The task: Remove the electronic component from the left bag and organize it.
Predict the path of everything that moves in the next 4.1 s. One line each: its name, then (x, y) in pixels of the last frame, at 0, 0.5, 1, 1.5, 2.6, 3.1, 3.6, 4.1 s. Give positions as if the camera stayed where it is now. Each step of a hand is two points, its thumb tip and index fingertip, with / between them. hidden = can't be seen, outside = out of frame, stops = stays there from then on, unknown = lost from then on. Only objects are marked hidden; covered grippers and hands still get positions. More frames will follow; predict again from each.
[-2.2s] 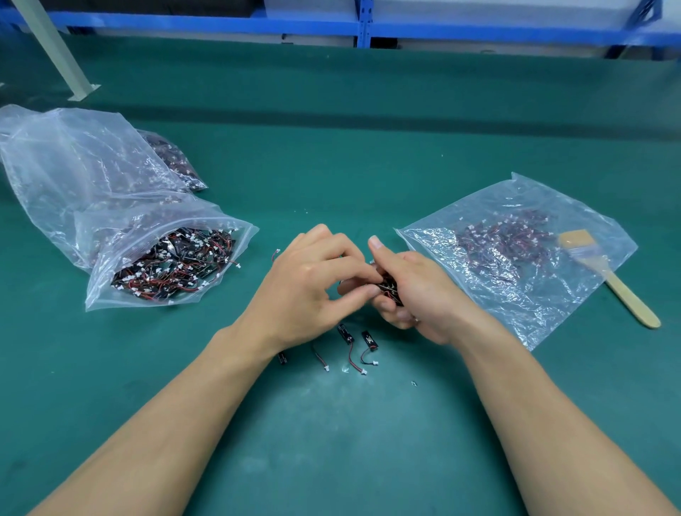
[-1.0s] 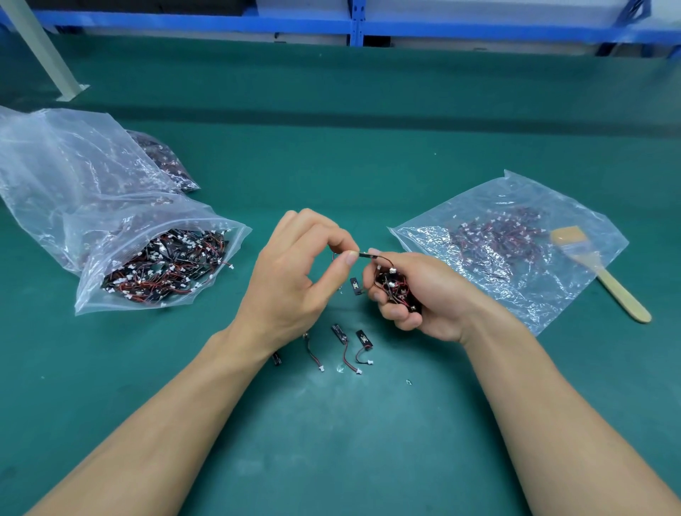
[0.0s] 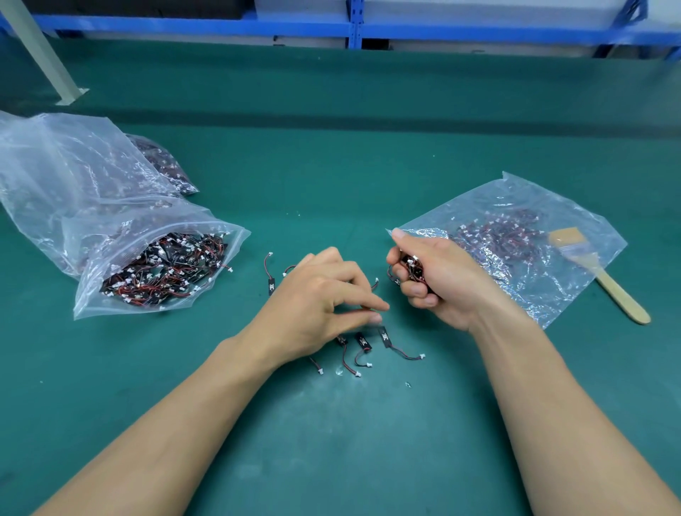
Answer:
tangled handful of wired components: (413, 268) (354, 244) (288, 248) (282, 277) hidden hidden hidden hidden
left hand: (382, 315)/(387, 305) (319, 217)/(346, 233) (271, 222)/(332, 223) (267, 223)/(296, 230) (206, 225)/(207, 249) (212, 228)/(193, 225) (227, 233)/(222, 258) (265, 233)/(267, 242)
right hand: (391, 232)/(392, 260) (329, 205)/(347, 248) (259, 240)/(281, 256) (220, 310)/(272, 223) (393, 237)/(394, 251) (401, 248)/(406, 242) (420, 256)/(404, 239) (416, 262)/(413, 243)

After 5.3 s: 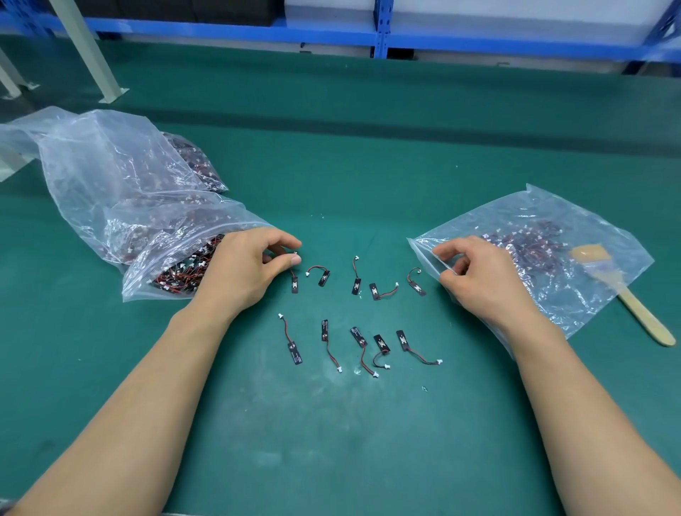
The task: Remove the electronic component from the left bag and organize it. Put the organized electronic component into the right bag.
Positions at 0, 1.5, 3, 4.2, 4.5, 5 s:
batch of small black wired components: (347, 314) (345, 313) (386, 305) (382, 284) (382, 281) (374, 284)
left hand: (297, 258)/(297, 245) (292, 349)/(320, 266) (409, 311)/(400, 293) (393, 286)/(370, 283) (387, 280)/(361, 281) (381, 248)/(364, 271)
right hand: (449, 276)/(432, 256) (456, 277)/(444, 255) (448, 277)/(441, 273) (443, 269)/(440, 267) (443, 266)/(440, 266) (443, 261)/(439, 261)

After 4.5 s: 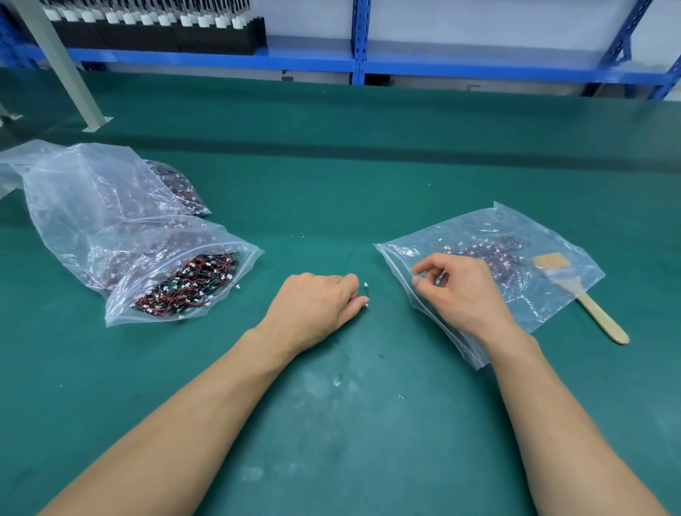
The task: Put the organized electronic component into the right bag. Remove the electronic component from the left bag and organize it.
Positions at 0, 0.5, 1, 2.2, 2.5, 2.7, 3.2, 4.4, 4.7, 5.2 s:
batch of small black wired components: (361, 296) (354, 298) (393, 296) (415, 293) (419, 302) (424, 306) (430, 305) hidden hidden hidden
left hand: (365, 294)/(340, 297) (357, 264)/(341, 287) (386, 263)/(378, 288) (404, 273)/(405, 255) (419, 283)/(400, 286) (441, 313)/(423, 297) (436, 323)/(414, 314) (287, 278)/(273, 289) (222, 277)/(230, 257) (220, 270)/(230, 265)
right hand: (416, 279)/(413, 279) (416, 275)/(411, 274) (420, 264)/(413, 261) (414, 255)/(408, 251) (415, 256)/(410, 253) (418, 255)/(413, 253) (419, 256)/(415, 255) (392, 301)/(410, 288) (393, 299)/(412, 289) (397, 296)/(416, 287)

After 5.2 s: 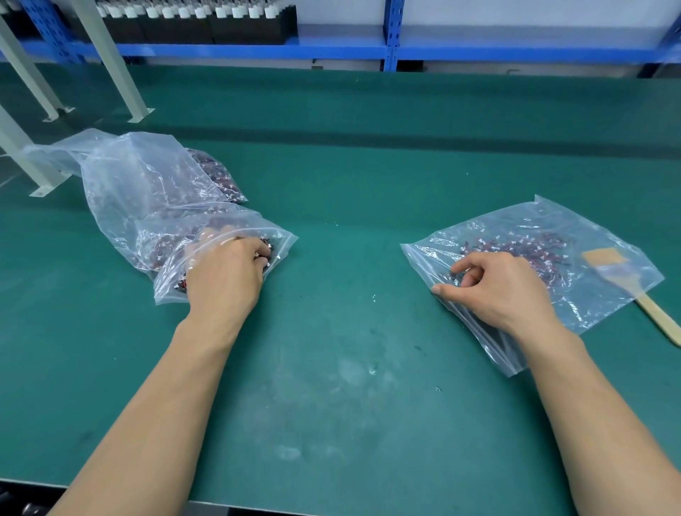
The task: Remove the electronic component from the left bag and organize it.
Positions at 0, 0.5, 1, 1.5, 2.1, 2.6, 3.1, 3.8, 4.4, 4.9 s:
open clear bag full of wired components: (189, 226) (189, 226) (189, 226) (189, 226) (189, 226) (230, 206) (299, 180) stops
small black component with red lead: hidden (290, 253) (329, 284) stops
left hand: (258, 255)/(267, 251) (281, 258)/(285, 252) (313, 297)/(323, 283) (320, 284)/(322, 275) (310, 260)/(287, 220) (312, 245)/(321, 223) (348, 240)/(374, 224) (330, 236)/(333, 229) (332, 244)/(337, 242) (348, 293)/(350, 289)

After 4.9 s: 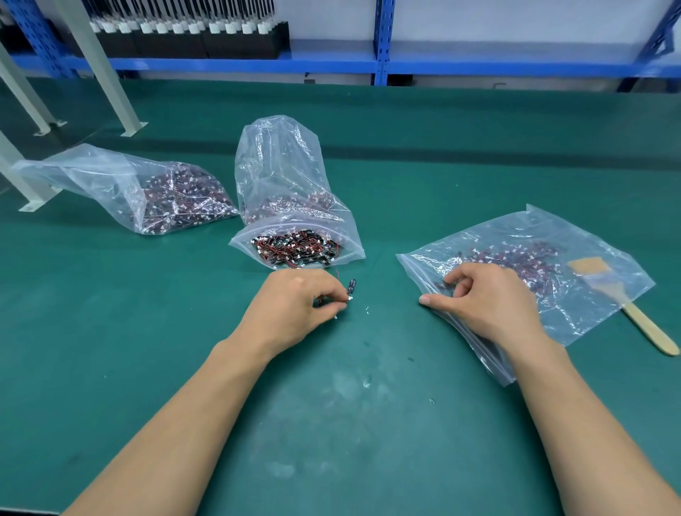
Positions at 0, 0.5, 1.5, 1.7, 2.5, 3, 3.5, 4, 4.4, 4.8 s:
small black component with red lead: (343, 299) (350, 310) (353, 315) (352, 314) (342, 280) (341, 299) (339, 302) (339, 302) (335, 312) (332, 304)
small black component with red lead: (351, 287) (352, 297) (353, 296) (353, 299) (352, 303) (352, 301) (355, 300) (359, 301) stops
left hand: (341, 305)/(343, 301) (348, 324)/(345, 302) (358, 307)/(351, 304) (354, 309)/(344, 306) (334, 272)/(329, 274) (338, 287)/(339, 287) (323, 291)/(322, 280) (327, 290)/(331, 282) (345, 307)/(345, 299) (343, 273)/(349, 264)
right hand: (421, 296)/(447, 286) (419, 297)/(447, 286) (359, 291)/(350, 286) (354, 294)/(347, 291) (350, 299)/(349, 292) (356, 294)/(351, 291) (348, 302)/(348, 290) (355, 304)/(351, 291) (355, 304)/(352, 292) (361, 295)/(357, 280)

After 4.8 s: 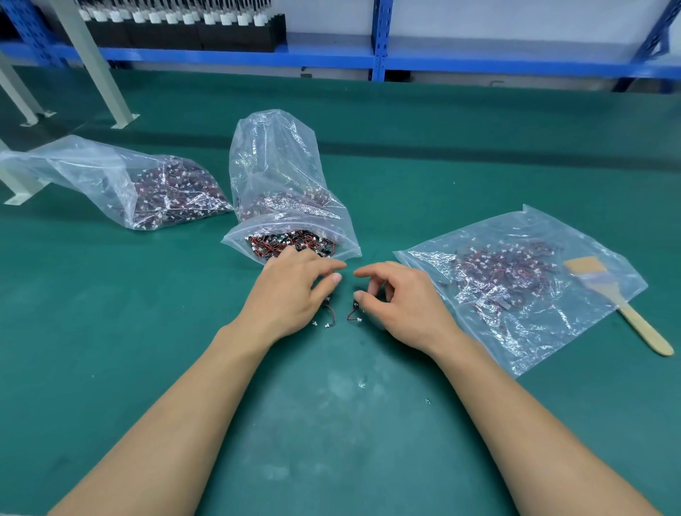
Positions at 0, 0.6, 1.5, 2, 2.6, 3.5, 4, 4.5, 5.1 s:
small black component with red lead: hidden (368, 276) (377, 302) stops
small black component with red lead: hidden hidden hidden hidden hidden (289, 253) (284, 278) (283, 284) (279, 285)
left hand: (339, 272)/(345, 262) (362, 298)/(372, 295) (303, 251)/(307, 238) (311, 249)/(310, 243) (315, 254)/(326, 246) (289, 249)/(290, 248) (280, 266)/(283, 269) (278, 271)/(280, 273) (275, 271)/(276, 278)
right hand: (357, 293)/(353, 278) (367, 265)/(365, 272) (373, 290)/(382, 292) (376, 288)/(382, 293) (375, 287)/(380, 291) (376, 288)/(382, 293) (376, 289)/(381, 295) (352, 286)/(355, 288) (350, 287)/(352, 285)

